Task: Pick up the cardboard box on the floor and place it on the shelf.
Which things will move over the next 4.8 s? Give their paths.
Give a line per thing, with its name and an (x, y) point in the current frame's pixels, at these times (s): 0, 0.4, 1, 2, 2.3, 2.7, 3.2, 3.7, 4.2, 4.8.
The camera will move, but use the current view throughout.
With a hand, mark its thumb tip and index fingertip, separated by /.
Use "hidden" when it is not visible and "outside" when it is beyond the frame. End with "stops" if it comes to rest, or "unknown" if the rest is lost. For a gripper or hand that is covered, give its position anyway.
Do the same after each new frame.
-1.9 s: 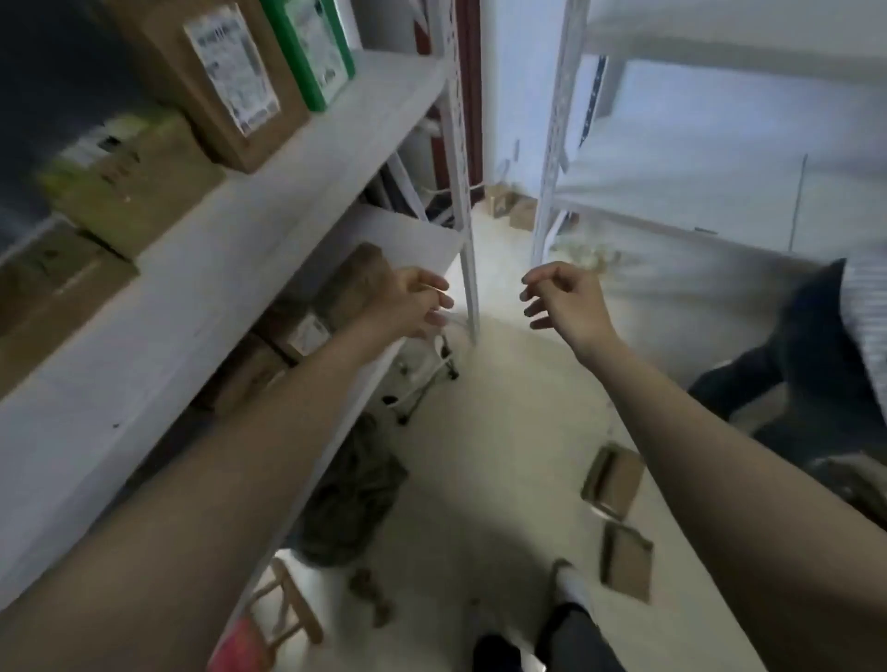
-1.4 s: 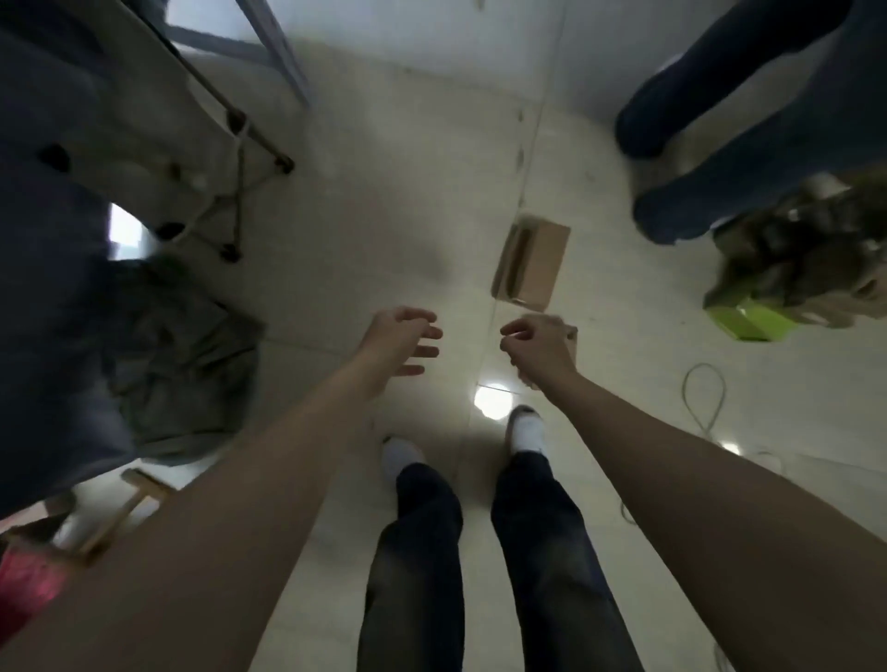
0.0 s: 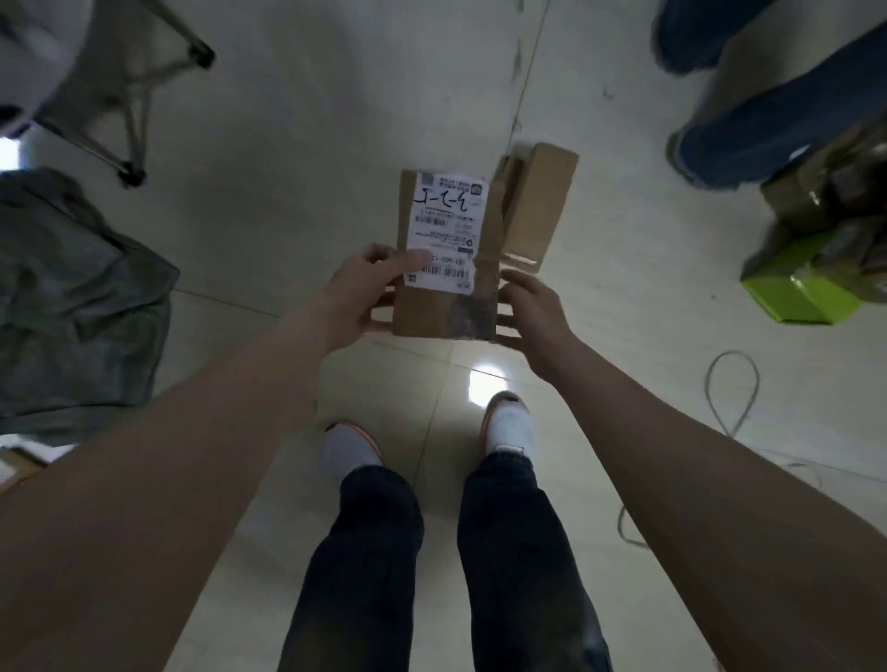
brown taped box labeled 3-2-5: (448, 256) (257, 173) hidden hidden hidden hidden hidden hidden hidden hidden
left hand: (435, 259)/(415, 265) (287, 192)/(239, 91) unknown
right hand: (501, 292)/(494, 280) (306, 159)/outside unknown

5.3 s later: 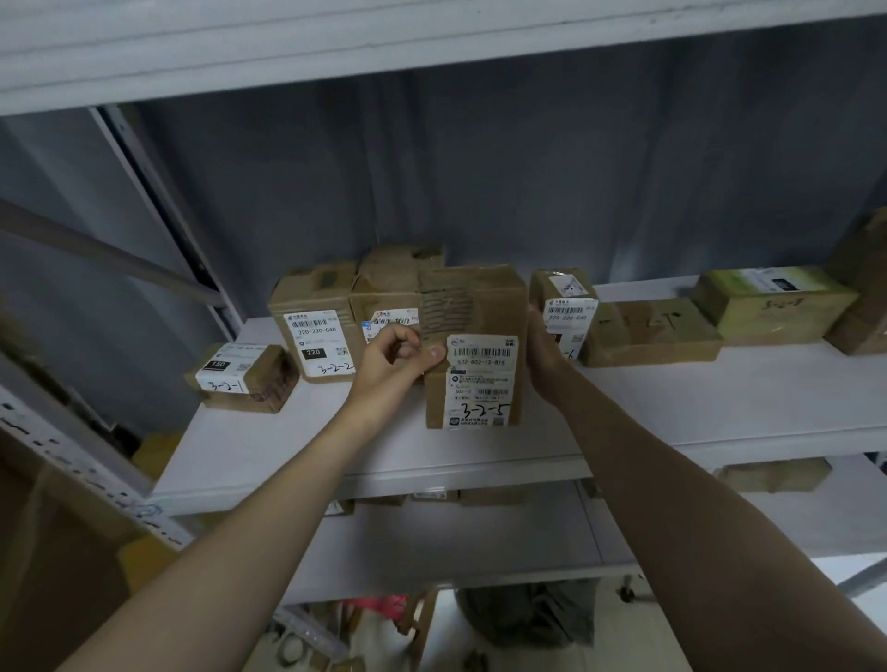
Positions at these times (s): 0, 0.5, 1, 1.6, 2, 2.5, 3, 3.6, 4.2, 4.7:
brown taped box labeled 3-2-5: (474, 348) (491, 369) (506, 363) (500, 334) (496, 306) (485, 308) stops
left hand: (440, 354)/(417, 355) (465, 372)/(442, 373) (482, 389)/(452, 381) (443, 373)/(441, 382) (424, 373)/(426, 384) (530, 435)/(525, 456) outside outside outside outside
right hand: (519, 300)/(517, 307) (533, 301)/(514, 321) (602, 344)/(576, 373) (501, 365)/(483, 370) (496, 337)/(482, 348) (646, 470)/(625, 459) outside outside outside outside

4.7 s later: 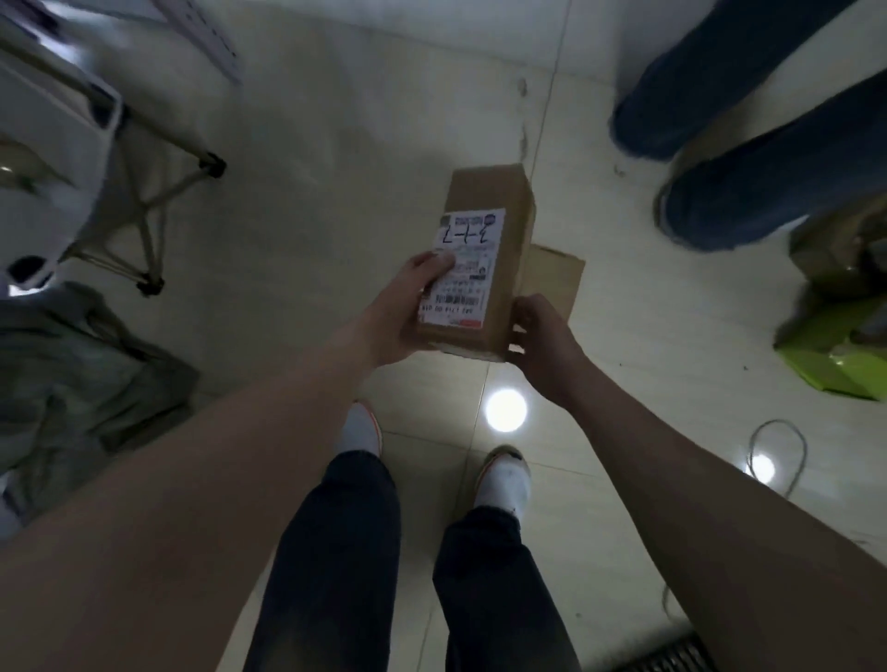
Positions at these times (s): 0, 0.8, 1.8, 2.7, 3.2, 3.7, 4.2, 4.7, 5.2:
tall narrow box labeled 3-1-7: (475, 263) (83, 400) hidden hidden hidden hidden hidden hidden hidden

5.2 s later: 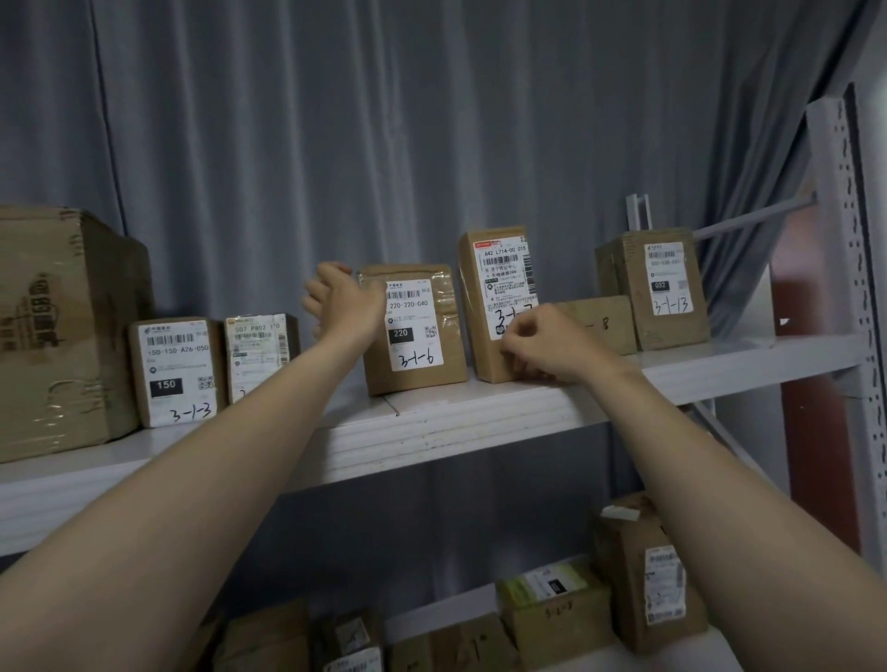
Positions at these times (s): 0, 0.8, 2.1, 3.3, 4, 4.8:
tall narrow box labeled 3-1-7: (500, 302) (480, 304) hidden hidden hidden hidden
left hand: (369, 280)/(345, 272) (381, 294)/(370, 294) unknown
right hand: (507, 339)/(506, 355) (487, 349)/(483, 360) unknown

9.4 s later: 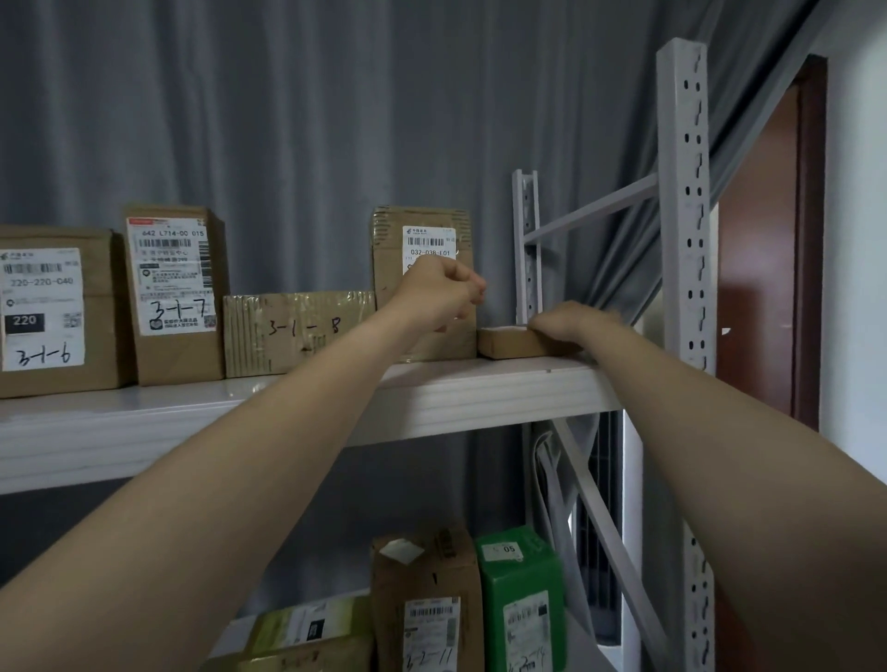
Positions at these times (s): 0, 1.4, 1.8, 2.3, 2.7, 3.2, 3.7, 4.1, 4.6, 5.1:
flat box labeled 3-1-17: (524, 341) (498, 356) hidden hidden hidden hidden hidden hidden hidden hidden
green box with white label: (521, 600) (521, 600) (528, 598) (512, 591) (514, 589) (534, 574) (534, 574) (534, 574) hidden hidden
left hand: (475, 285)/(484, 287) (455, 633)/(478, 630) (488, 658)/(508, 647) outside/(454, 658) outside outside outside outside outside outside
right hand: (527, 322)/(554, 322) (548, 597)/(542, 600) (558, 574)/(542, 595) (534, 568)/(530, 563) (534, 577)/(530, 566) outside outside outside outside outside

